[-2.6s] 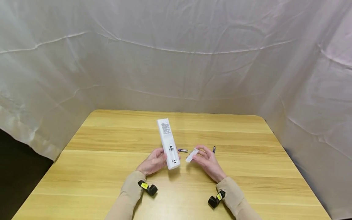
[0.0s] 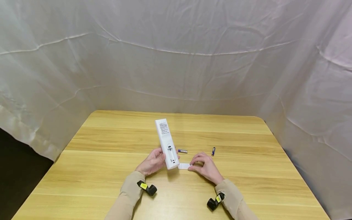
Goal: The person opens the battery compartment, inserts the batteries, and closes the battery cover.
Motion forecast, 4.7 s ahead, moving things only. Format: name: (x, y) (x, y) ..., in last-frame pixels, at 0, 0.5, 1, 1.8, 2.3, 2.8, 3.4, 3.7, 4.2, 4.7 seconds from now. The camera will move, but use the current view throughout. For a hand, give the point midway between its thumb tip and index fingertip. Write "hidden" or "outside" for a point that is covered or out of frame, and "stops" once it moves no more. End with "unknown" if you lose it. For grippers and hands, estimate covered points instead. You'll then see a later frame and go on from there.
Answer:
blue and silver battery: (183, 152) (183, 152) (183, 152) (183, 151) (183, 151) (184, 151) (189, 151) (192, 150) (196, 149) (196, 147)
right hand: (190, 168) (190, 167) (193, 159) (188, 153) (186, 151) (186, 152) (190, 152) (193, 150) (195, 149) (195, 145)

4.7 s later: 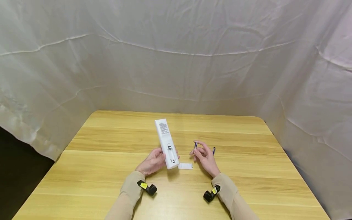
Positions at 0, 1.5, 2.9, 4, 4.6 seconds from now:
blue and silver battery: (195, 147) (192, 148) (177, 150) (172, 154) (172, 154)
right hand: (195, 145) (193, 146) (178, 148) (172, 152) (171, 152)

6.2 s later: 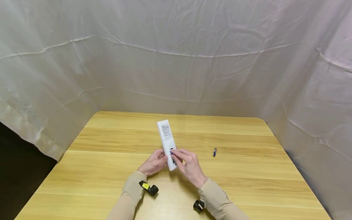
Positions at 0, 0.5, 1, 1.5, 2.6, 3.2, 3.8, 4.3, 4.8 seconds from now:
right hand: (172, 155) (173, 155) (172, 157) (172, 157) (172, 157) (173, 156) (177, 153) (184, 148) (198, 144)

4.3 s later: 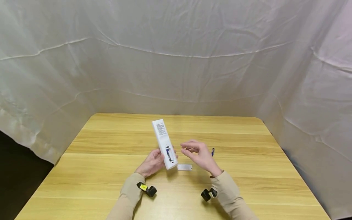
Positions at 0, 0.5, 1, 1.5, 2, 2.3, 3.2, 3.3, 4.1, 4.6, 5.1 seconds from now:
blue and silver battery: (213, 152) (213, 152) (213, 152) (213, 152) (213, 151) (213, 151) (214, 151) (214, 151) (214, 149) (211, 145) (209, 140)
right hand: (182, 148) (196, 144) (209, 140) (214, 146) (212, 152) (211, 155) (213, 153) (213, 153) (214, 149) (211, 145) (210, 140)

